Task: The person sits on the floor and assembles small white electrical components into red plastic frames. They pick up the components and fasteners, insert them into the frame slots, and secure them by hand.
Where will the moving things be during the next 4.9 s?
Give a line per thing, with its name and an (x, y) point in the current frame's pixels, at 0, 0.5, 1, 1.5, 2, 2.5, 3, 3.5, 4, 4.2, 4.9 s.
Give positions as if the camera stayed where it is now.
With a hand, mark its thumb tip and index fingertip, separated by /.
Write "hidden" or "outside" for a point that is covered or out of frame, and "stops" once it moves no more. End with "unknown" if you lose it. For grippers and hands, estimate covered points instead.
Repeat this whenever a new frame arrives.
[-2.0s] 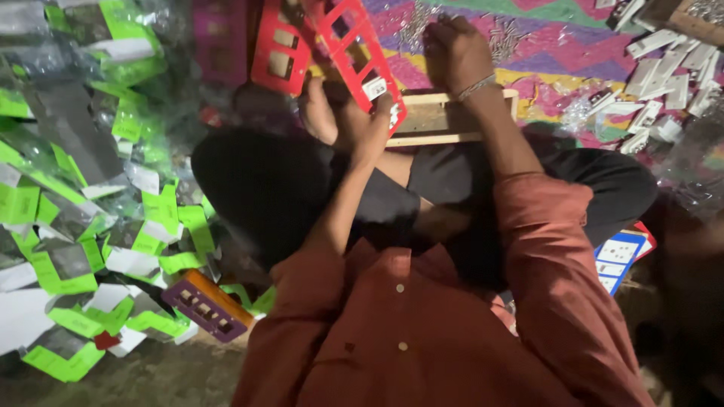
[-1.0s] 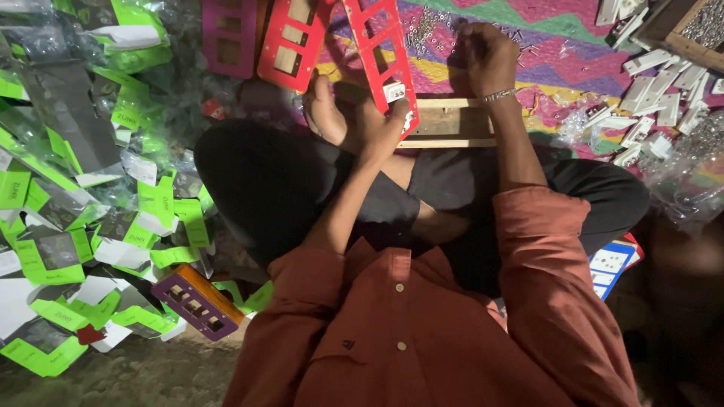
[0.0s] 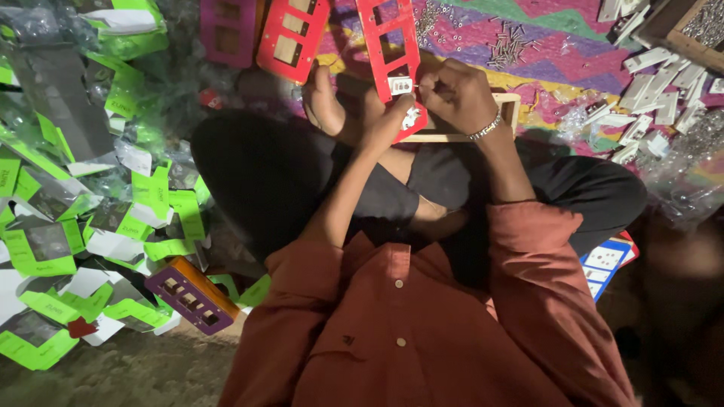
red plastic switch frame with white components: (393, 51) (396, 54) (395, 49) (394, 51) (397, 51) (398, 52) (393, 32) (388, 41) (386, 42) (388, 41) (393, 44)
right hand: (423, 87)/(432, 85) (418, 88)/(428, 83) (419, 82)/(425, 77) (414, 87)/(419, 82) (416, 85)/(425, 84) (417, 70)/(417, 96) (415, 88)/(416, 88) (416, 97)/(423, 94) (419, 88)/(419, 84) (417, 92)/(419, 87) (420, 86)/(415, 82)

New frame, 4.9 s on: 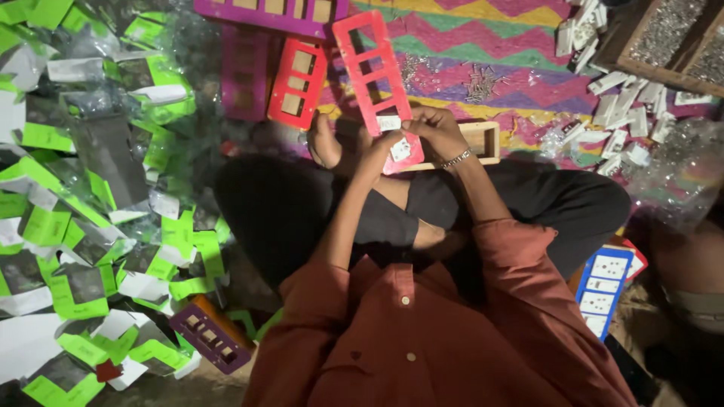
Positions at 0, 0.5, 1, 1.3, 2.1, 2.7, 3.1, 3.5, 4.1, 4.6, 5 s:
red plastic switch frame with white components: (378, 90) (374, 94) (372, 91) (373, 93) (376, 96) (370, 94) (379, 92) (385, 97) (384, 94) (390, 94) (394, 97)
left hand: (404, 132)/(402, 120) (398, 135)/(399, 124) (389, 132)/(388, 119) (389, 131)/(387, 119) (379, 133)/(382, 117) (381, 133)/(378, 120) (398, 139)/(397, 122) (402, 138)/(402, 125) (405, 136)/(402, 122) (407, 137)/(406, 127) (409, 138)/(408, 126)
right hand: (405, 123)/(401, 119) (402, 126)/(396, 121) (398, 124)/(392, 127) (396, 126)/(395, 134) (396, 133)/(392, 125) (403, 118)/(403, 121) (493, 55)/(488, 60) (465, 73)/(467, 66) (480, 57)/(483, 63) (419, 113)/(408, 107) (412, 116)/(401, 117)

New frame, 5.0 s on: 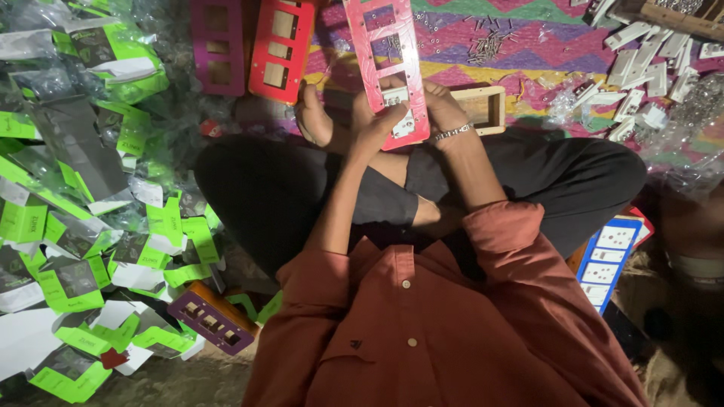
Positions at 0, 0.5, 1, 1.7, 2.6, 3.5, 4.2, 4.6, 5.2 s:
red plastic switch frame with white components: (387, 59) (388, 62) (387, 64) (381, 62) (343, 57) (370, 59) (374, 60) (369, 57) (364, 56)
left hand: (405, 106)/(403, 93) (405, 105)/(404, 89) (405, 109)/(404, 99) (404, 106)/(405, 96) (368, 94)/(356, 81) (392, 94)/(394, 83) (395, 96)/(398, 91) (395, 93)/(396, 84) (394, 89)/(393, 76)
right hand: (408, 80)/(396, 82) (405, 86)/(390, 83) (406, 84)/(395, 90) (409, 75)/(405, 95) (428, 72)/(430, 61) (404, 87)/(405, 83) (400, 90)/(403, 85) (409, 87)/(412, 88) (433, 91)/(407, 61)

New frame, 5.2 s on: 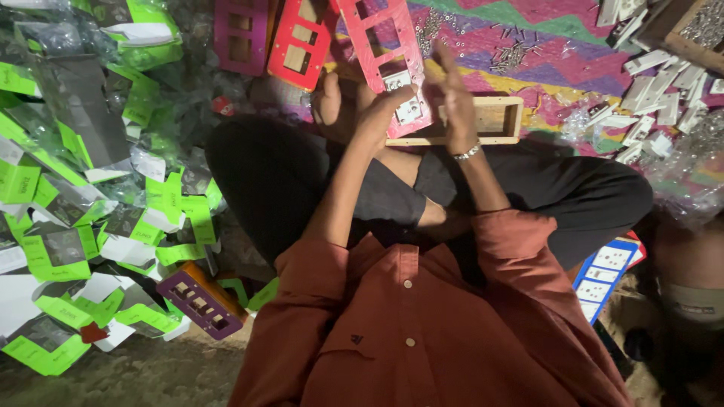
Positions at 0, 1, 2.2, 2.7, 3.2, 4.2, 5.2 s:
red plastic switch frame with white components: (386, 51) (453, 77) (415, 54) (477, 52) (431, 54) (428, 54) (432, 59)
left hand: (412, 88)/(412, 75) (417, 99)/(413, 79) (403, 101)/(405, 90) (425, 114)/(425, 59) (421, 86)/(413, 69) stops
right hand: (455, 94)/(430, 61) (426, 88)/(419, 90) (418, 101)/(419, 91) (437, 78)/(429, 68) (487, 66)/(500, 47) (465, 83)/(462, 78) (438, 93)/(448, 100)

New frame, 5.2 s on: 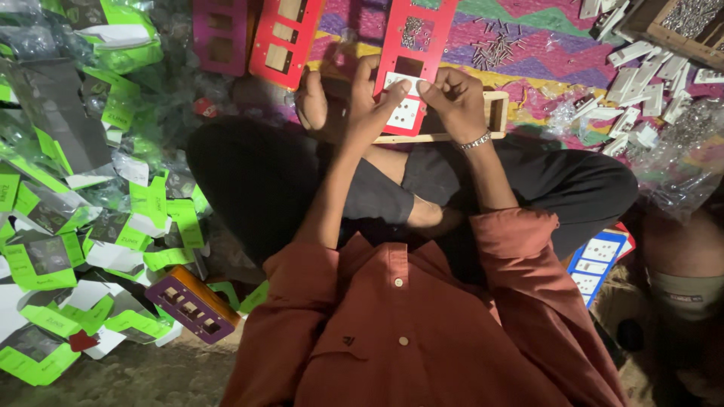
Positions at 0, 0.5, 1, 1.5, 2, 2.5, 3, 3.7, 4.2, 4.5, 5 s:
red plastic switch frame with white components: (413, 53) (376, 46) (378, 53) (381, 47) (384, 51) (389, 53) (393, 53) (390, 52) (382, 57) (388, 57) (391, 57)
left hand: (404, 86)/(391, 63) (379, 77)/(362, 54) (367, 79)/(382, 61) (371, 79)/(380, 68) (375, 80)/(382, 69) (377, 83)/(385, 77) (381, 85)/(388, 74) (382, 85)/(390, 76) (372, 83)/(381, 80) (374, 85)/(381, 82) (380, 86)/(385, 79)
right hand: (420, 88)/(431, 95) (440, 45)/(441, 34) (425, 44)/(429, 34) (396, 77)/(394, 75) (394, 86)/(396, 82) (396, 90)/(399, 85) (397, 87)/(403, 86) (401, 81)/(399, 87) (393, 91)/(391, 82) (397, 91)/(397, 84) (398, 86)/(401, 86)

